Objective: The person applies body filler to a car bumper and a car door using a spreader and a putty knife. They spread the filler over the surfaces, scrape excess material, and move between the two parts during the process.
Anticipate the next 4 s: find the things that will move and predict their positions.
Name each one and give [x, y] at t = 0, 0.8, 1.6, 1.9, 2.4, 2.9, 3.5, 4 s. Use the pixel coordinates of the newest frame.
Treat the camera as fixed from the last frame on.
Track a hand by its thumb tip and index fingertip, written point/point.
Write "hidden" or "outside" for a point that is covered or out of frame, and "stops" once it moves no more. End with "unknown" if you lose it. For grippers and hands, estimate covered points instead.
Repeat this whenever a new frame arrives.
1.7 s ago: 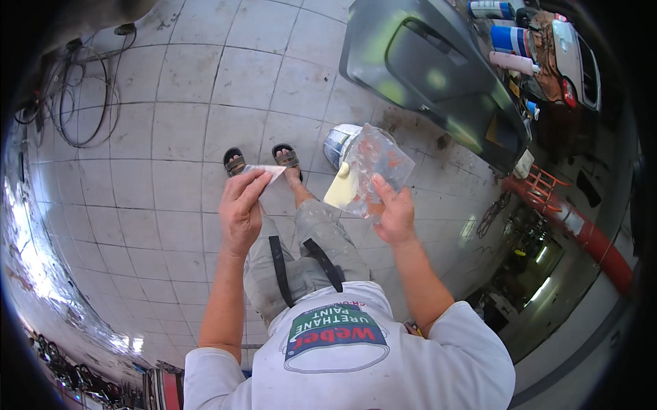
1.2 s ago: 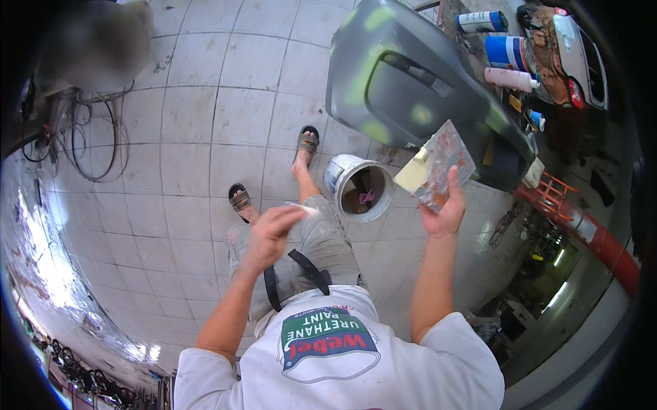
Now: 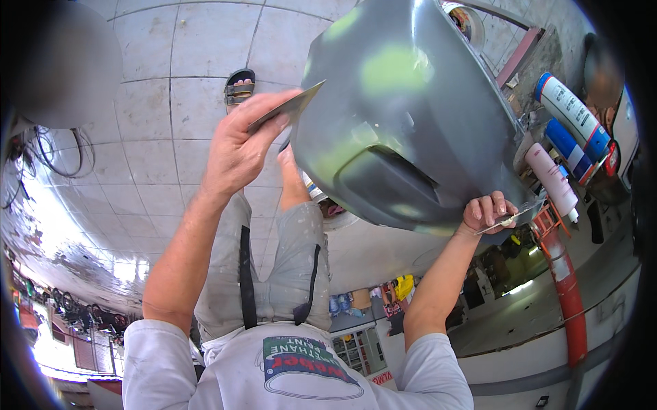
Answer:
thin metal filler spreader: [287, 108] [378, 47] [344, 68] [386, 70] [374, 94] [374, 66] [391, 108] [380, 99]
stained metal putty blade with yellow filler: [510, 216] [501, 220] [500, 218] [499, 220] [501, 218] [496, 221] [494, 221] [483, 194]
left hand: [283, 118]/[297, 92] [358, 61]/[383, 35] [347, 80]/[367, 55] [370, 82]/[396, 60] [360, 104]/[377, 79] [365, 81]/[385, 56] [375, 124]/[406, 87] [370, 106]/[405, 80]
right hand: [512, 227]/[516, 212] [506, 226]/[506, 217] [505, 224]/[505, 216] [506, 226]/[506, 217] [506, 226]/[506, 216] [503, 228]/[503, 219] [500, 225]/[500, 218] [493, 200]/[493, 175]

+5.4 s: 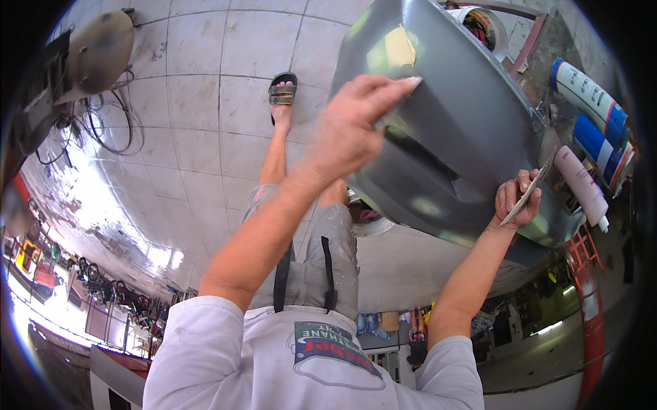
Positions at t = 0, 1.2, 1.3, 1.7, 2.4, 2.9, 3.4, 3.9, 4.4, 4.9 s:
thin metal filler spreader: [395, 100] [355, 109] [355, 59] [386, 48] [364, 42] [385, 77] [378, 64] [356, 43] [379, 63] [393, 64]
stained metal putty blade with yellow filler: [528, 191] [486, 194] [518, 188] [518, 187] [441, 178] [413, 187] [417, 184] [439, 180] [424, 182] [426, 190]
left hand: [379, 107]/[407, 77] [334, 130]/[375, 107] [338, 75]/[371, 46] [404, 63]/[433, 54] [357, 66]/[383, 39] [392, 112]/[431, 103] [376, 86]/[419, 78] [342, 61]/[369, 37] [373, 88]/[406, 69] [388, 80]/[417, 73]
right hand: [538, 195]/[532, 167] [493, 199]/[487, 174] [524, 198]/[517, 174] [523, 200]/[519, 168] [448, 197]/[447, 159] [415, 204]/[415, 167] [421, 197]/[420, 165] [443, 194]/[440, 159] [427, 197]/[429, 160] [429, 206]/[430, 168]

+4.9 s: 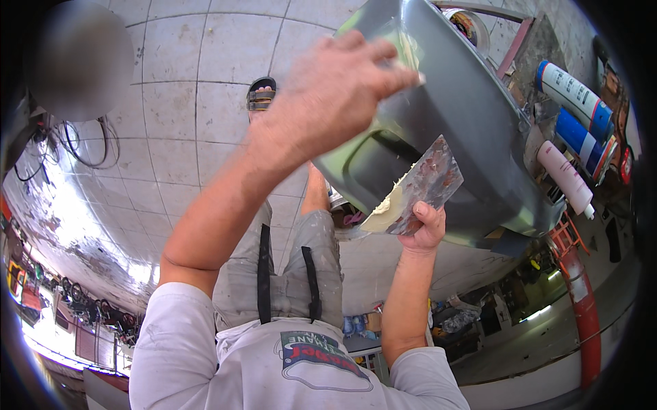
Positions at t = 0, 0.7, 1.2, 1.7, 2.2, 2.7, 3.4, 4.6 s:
thin metal filler spreader: [382, 61] [359, 174] [253, 125] [246, 141] [265, 99] [322, 32] [347, 32] [268, 92]
stained metal putty blade with yellow filler: [417, 191] [422, 172] [354, 151] [326, 97] [355, 76] outside outside outside
left hand: [377, 79]/[406, 72] [336, 201]/[383, 180] [240, 149]/[256, 121] [238, 168]/[256, 146] [265, 138]/[286, 111] [323, 38]/[331, 26] [339, 46]/[349, 32] [265, 88]/[270, 86]
right hand: [421, 208]/[419, 168] [427, 185]/[416, 160] [355, 162]/[356, 145] [329, 97]/[330, 90] [342, 95]/[362, 68] outside outside outside

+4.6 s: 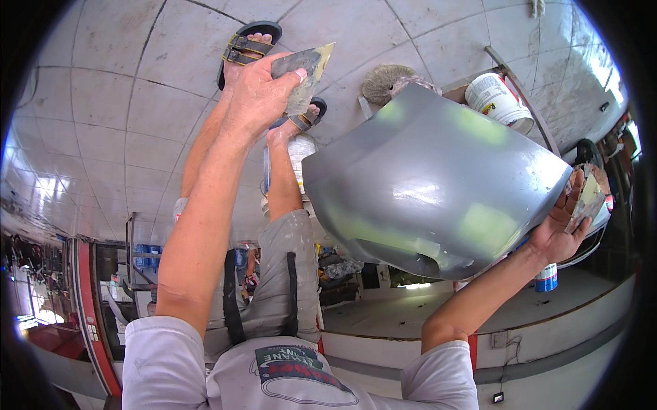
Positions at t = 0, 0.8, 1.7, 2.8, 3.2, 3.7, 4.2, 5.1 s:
thin metal filler spreader: [303, 76] [276, 80] [74, 160] [260, 289] [301, 306] [307, 347] [290, 342] [346, 311]
stained metal putty blade with yellow filler: [587, 198] [576, 198] [371, 333] [308, 355] [260, 353] [269, 341] [279, 340] [337, 309]
left hand: [305, 73]/[305, 64] [280, 76]/[283, 62] [86, 156]/[88, 137] [273, 317]/[277, 306] [308, 308]/[308, 299] [307, 347]/[308, 346] [290, 343]/[287, 343] [345, 311]/[344, 312]
right hand: [588, 216]/[586, 185] [580, 213]/[579, 185] [376, 340]/[364, 326] [298, 355]/[299, 350] [261, 356]/[262, 350] [270, 346]/[269, 335] [277, 343]/[280, 338] [337, 314]/[337, 307]

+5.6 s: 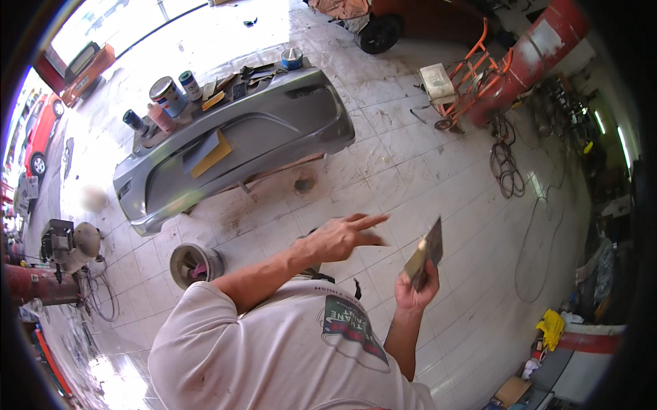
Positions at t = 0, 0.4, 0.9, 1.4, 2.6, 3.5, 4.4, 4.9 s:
thin metal filler spreader: [368, 236] [402, 171] [314, 171] [347, 125] hidden [283, 46] [284, 36] [252, 22]
stained metal putty blade with yellow filler: [424, 253] [477, 220] [477, 133] [444, 58] outside outside outside outside
left hand: [356, 244]/[385, 238] [395, 177]/[408, 172] [310, 186]/[312, 186] [347, 125]/[347, 122] [358, 99]/[355, 102] [283, 45]/[283, 47] [283, 35]/[283, 38] [253, 20]/[254, 22]
right hand: [432, 265]/[430, 246] [481, 224]/[480, 217] [482, 131]/[481, 130] [447, 58]/[443, 57] outside outside outside outside

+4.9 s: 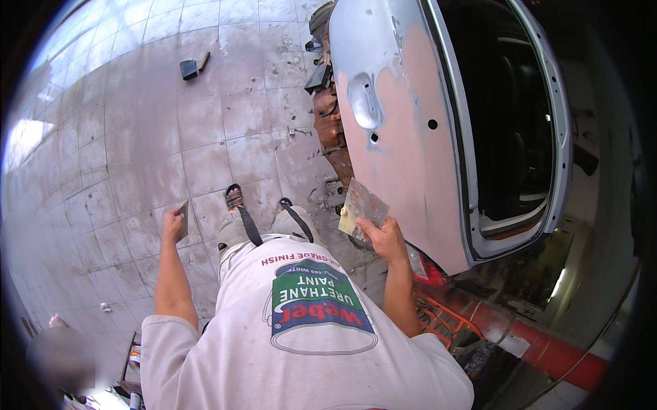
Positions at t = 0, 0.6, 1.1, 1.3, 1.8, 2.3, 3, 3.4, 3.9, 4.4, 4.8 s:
thin metal filler spreader: [182, 219] [240, 106] [380, 42] [432, 82] [450, 121] [438, 113] [431, 95] [356, 1] [333, 14] [340, 13] [359, 12]
stained metal putty blade with yellow filler: [362, 211] [332, 119] [403, 82] [437, 119] [445, 158] [433, 148] [424, 128] [383, 58] [406, 68] [362, 114] [361, 123]
left hand: [183, 216]/[184, 211] [221, 100]/[224, 96] [330, 9]/[336, 11] [358, 37]/[361, 24] [363, 25]/[380, 8] [359, 50]/[388, 35] [380, 52]/[392, 41] [350, 3]/outside [330, 15]/[346, 18] outside/[344, 16] [354, 28]/[369, 19]
right hand: [360, 220]/[358, 214] [334, 124]/[326, 125] [405, 89]/[402, 76] [443, 125]/[447, 115] [447, 160]/[455, 159] [438, 148]/[446, 151] [429, 129]/[439, 129] [388, 59]/[389, 61] [410, 67]/[409, 71] [367, 117]/[371, 119] [344, 138]/[365, 121]

